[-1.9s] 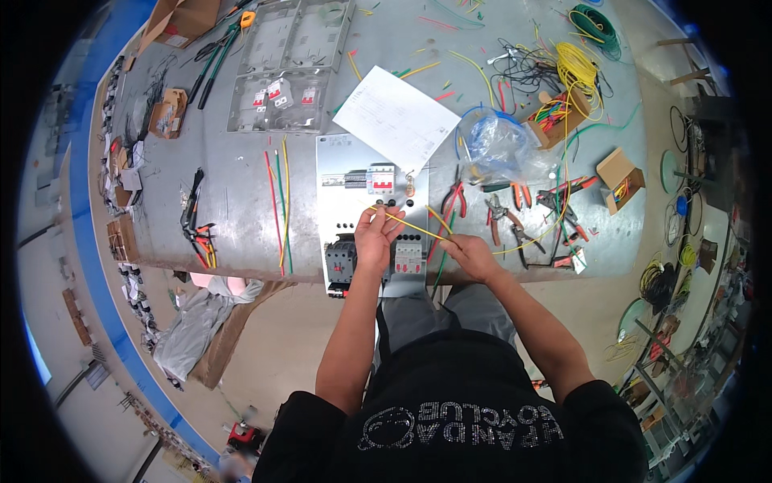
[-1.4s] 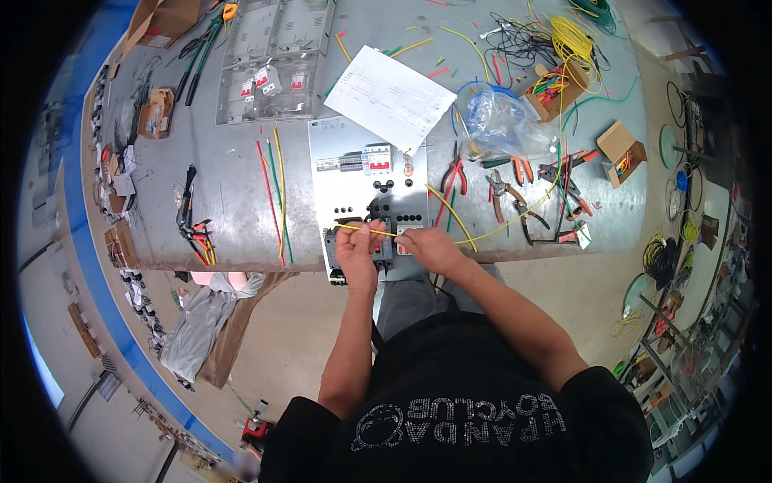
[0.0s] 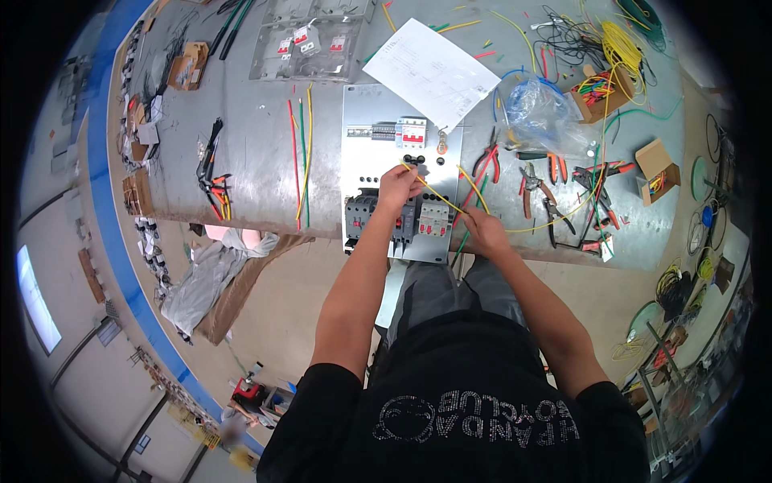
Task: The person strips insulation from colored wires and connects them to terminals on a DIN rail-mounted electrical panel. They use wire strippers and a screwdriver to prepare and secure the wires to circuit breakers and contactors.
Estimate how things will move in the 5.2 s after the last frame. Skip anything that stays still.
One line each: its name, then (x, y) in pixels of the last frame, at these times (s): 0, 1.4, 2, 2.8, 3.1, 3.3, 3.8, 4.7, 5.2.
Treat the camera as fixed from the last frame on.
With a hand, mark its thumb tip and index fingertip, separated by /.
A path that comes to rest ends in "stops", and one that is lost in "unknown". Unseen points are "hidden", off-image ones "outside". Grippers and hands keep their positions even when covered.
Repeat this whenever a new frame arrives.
yellow wire: (434, 192) (432, 180) (424, 183) stops
right hand: (465, 219)/(467, 216) (455, 209)/(458, 207) (440, 212)/(443, 208) (434, 204)/(437, 201) stops

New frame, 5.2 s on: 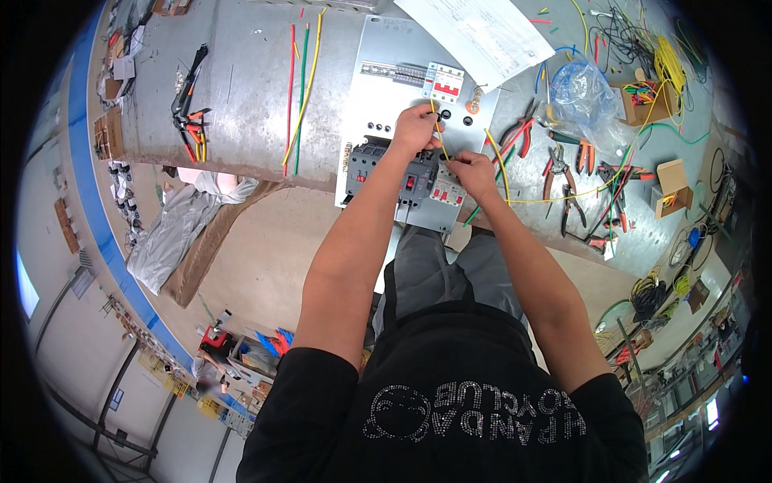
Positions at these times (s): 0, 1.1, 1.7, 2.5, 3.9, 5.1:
yellow wire: (442, 140) (450, 153) (454, 157) (450, 158) (450, 158) (560, 167)
orange-handled wire stripper: (557, 167) (557, 167) (557, 167) (557, 167) (557, 167) (577, 231)
left hand: (435, 115)/(440, 109) (445, 153)/(452, 142) (449, 159)/(451, 157) (435, 145)/(437, 142) (494, 190)/(490, 187) (556, 172)/(555, 167)
right hand: (448, 165)/(452, 164) (453, 164)/(453, 163) (453, 166)/(456, 165) (492, 186)/(495, 183) (506, 194)/(510, 188) (560, 239)/(551, 239)

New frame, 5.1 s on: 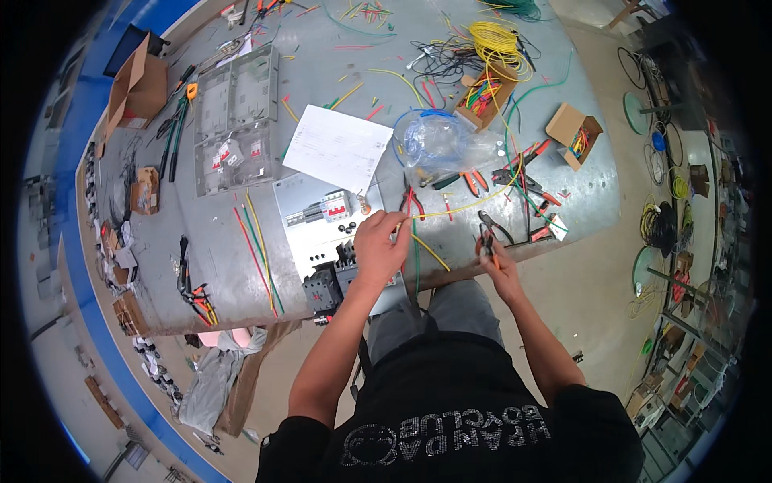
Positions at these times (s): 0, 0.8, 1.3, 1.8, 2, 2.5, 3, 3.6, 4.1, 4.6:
yellow wire: (409, 217) (390, 235) (388, 237) (417, 240) (445, 260) (597, 299) (645, 296) (687, 219) (668, 154) (648, 102)
orange-handled wire stripper: (489, 243) (436, 247) (440, 244) (464, 241) (484, 248) (622, 289) (663, 296) (705, 230) (683, 153) (666, 105)
left hand: (408, 223)/(406, 220) (422, 244)/(422, 238) (421, 244)/(422, 236) (421, 243)/(422, 236) (444, 266)/(451, 258) (601, 305)/(598, 301) (645, 297)/(640, 297) (675, 207)/(671, 212) (673, 150)/(671, 150) (648, 98)/(648, 101)
right hand: (480, 258)/(476, 263) (427, 269)/(429, 269) (429, 261)/(432, 255) (451, 257)/(452, 243) (472, 268)/(469, 246) (608, 298)/(611, 281) (654, 294)/(659, 283) (699, 229)/(699, 221) (681, 159)/(675, 150) (667, 103)/(659, 103)

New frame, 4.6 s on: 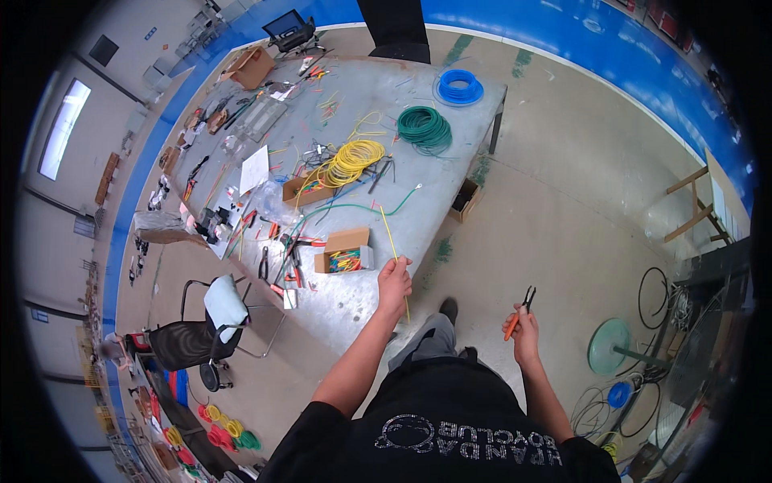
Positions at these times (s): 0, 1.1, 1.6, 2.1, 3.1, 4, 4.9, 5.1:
yellow wire: (396, 257) (444, 156) (458, 146) (453, 132) (418, 121) (397, 124) (440, 160) (425, 157)
orange-handled wire stripper: (522, 313) (547, 179) (503, 113) (443, 108) (450, 108) (437, 118) (412, 138) (414, 142)
thin green wire: hidden hidden hidden (406, 109) (397, 119) (403, 130) (438, 163) (426, 160)
left hand: (405, 254)/(411, 261) (445, 155)/(441, 159) (456, 135)/(461, 140) (450, 122)/(459, 125) (392, 117)/(400, 113) (386, 122)/(394, 119) (442, 163)/(455, 165) (426, 154)/(436, 159)
right hand: (521, 309)/(514, 306) (539, 181)/(540, 182) (500, 119)/(497, 121) (444, 111)/(438, 114) (449, 120)/(442, 118) (433, 131)/(421, 120) (411, 145)/(415, 150) (413, 149)/(418, 154)

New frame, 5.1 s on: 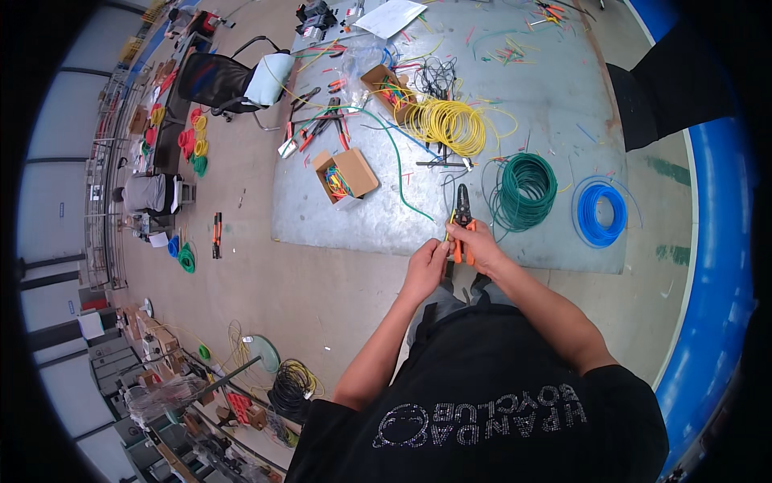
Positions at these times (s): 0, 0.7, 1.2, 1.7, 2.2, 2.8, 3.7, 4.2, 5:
yellow wire: (445, 243) (435, 256) (429, 263) (420, 273) (376, 272) (262, 305) (197, 287) (172, 236) (155, 158)
orange-handled wire stripper: (463, 219) (451, 233) (450, 237) (452, 251) (386, 247) (249, 269) (186, 259) (168, 207) (159, 134)
thin green wire: (448, 240) (437, 253) (431, 259) (422, 273) (382, 269) (268, 303) (202, 286) (177, 235) (160, 158)
left hand: (447, 244)/(448, 256) (434, 260)/(438, 273) (428, 267)/(434, 280) (417, 278)/(425, 290) (372, 277)/(381, 289) (270, 320)/(280, 322) (209, 313)/(213, 310) (175, 262)/(178, 260) (152, 177)/(155, 176)
right hand: (449, 224)/(449, 230) (453, 247)/(451, 239) (456, 249)/(443, 237) (444, 260)/(440, 251) (375, 263)/(375, 253) (248, 282)/(249, 274) (186, 268)/(187, 264) (167, 214)/(170, 211) (157, 139)/(159, 137)

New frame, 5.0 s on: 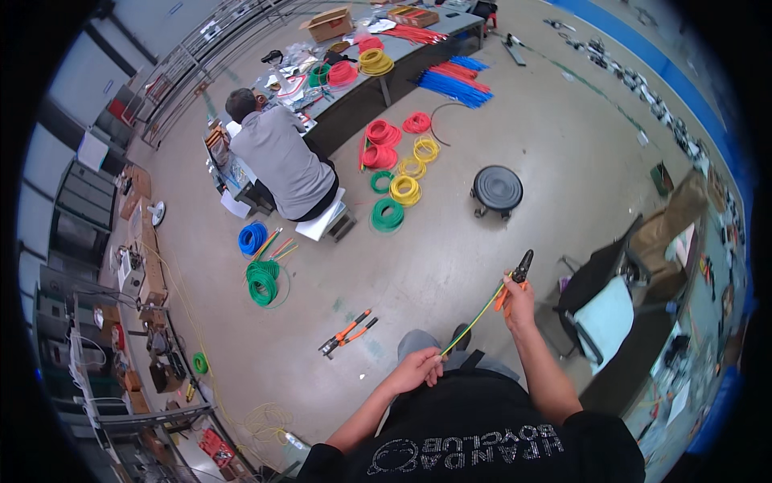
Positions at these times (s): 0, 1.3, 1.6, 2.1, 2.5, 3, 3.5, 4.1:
yellow wire: (473, 322) (419, 81) (431, 62) (439, 69) (454, 95) (464, 102) (447, 80) (439, 48)
orange-handled wire stripper: (517, 277) (427, 84) (439, 65) (448, 70) (459, 95) (468, 100) (453, 78) (444, 47)
thin green wire: (474, 324) (418, 81) (430, 63) (439, 70) (453, 96) (463, 103) (447, 80) (439, 48)
thin red wire: hidden (420, 112) (420, 112) (420, 112) (420, 112) (442, 133) (434, 71) (433, 44)
left hand: (438, 357)/(446, 360) (425, 97)/(432, 98) (438, 74)/(445, 76) (446, 76)/(452, 76) (443, 118)/(446, 120) (454, 148)/(451, 151) (446, 82)/(452, 86) (442, 49)/(446, 52)
right hand: (506, 279)/(506, 273) (422, 87)/(421, 91) (434, 68)/(433, 71) (443, 74)/(443, 76) (456, 98)/(457, 100) (466, 104)/(466, 105) (449, 79)/(451, 83) (441, 49)/(443, 50)

